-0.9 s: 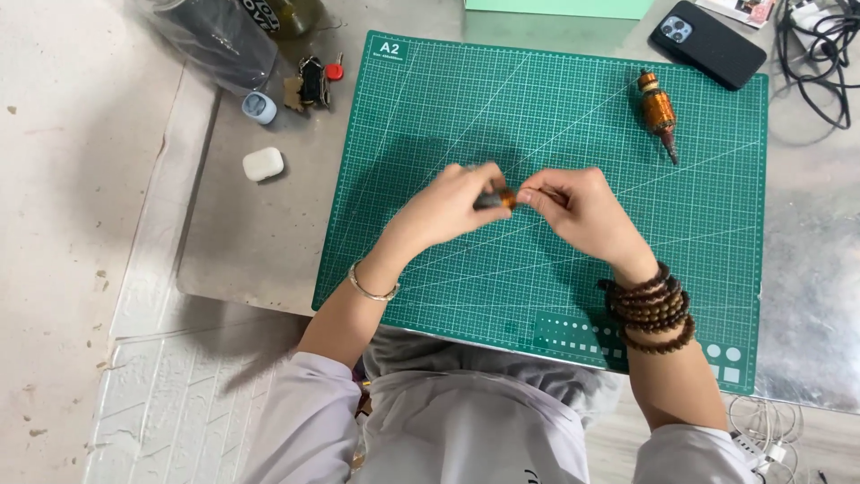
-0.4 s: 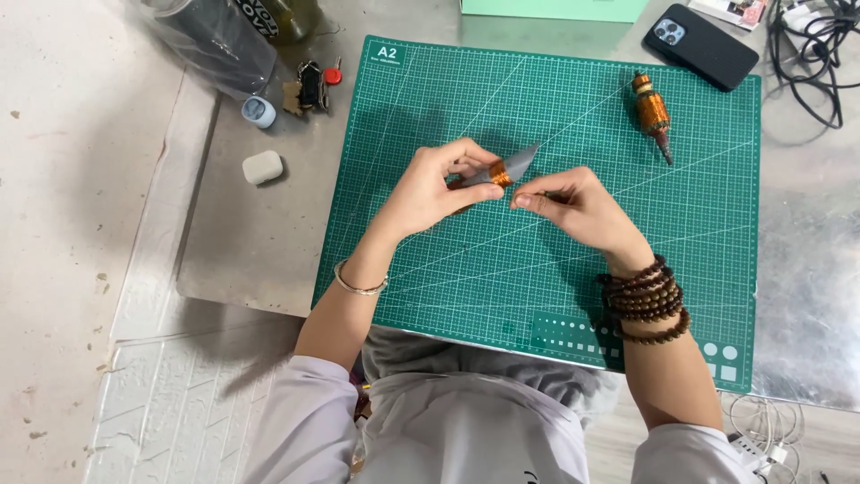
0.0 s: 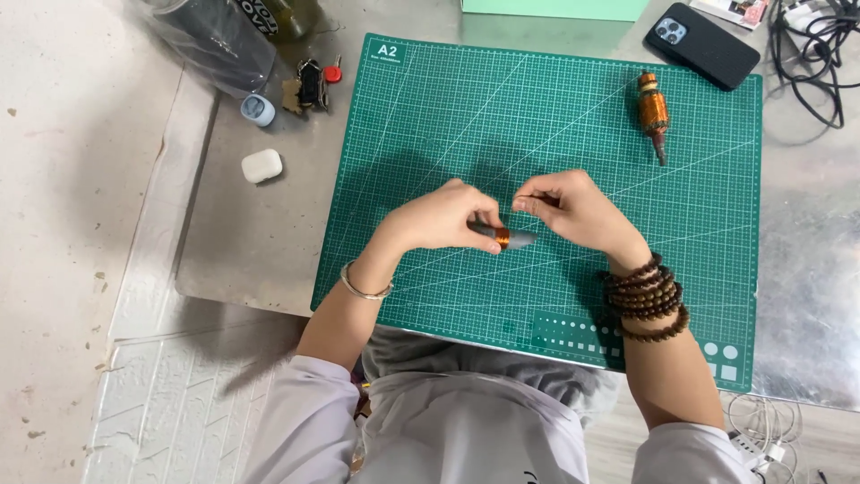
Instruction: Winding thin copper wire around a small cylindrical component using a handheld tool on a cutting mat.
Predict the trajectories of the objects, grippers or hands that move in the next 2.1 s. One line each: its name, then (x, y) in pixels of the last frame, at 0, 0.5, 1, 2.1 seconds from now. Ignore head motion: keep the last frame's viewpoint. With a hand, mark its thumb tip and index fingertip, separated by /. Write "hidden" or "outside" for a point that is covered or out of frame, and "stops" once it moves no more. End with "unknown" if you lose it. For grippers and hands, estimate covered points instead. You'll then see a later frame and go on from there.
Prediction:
gray pointed tool wrapped with copper wire: (501, 237) (511, 176) (495, 206) (491, 240)
left hand: (500, 252)/(501, 236) (516, 194)/(519, 174) (498, 222)/(492, 203) (494, 256)/(495, 234)

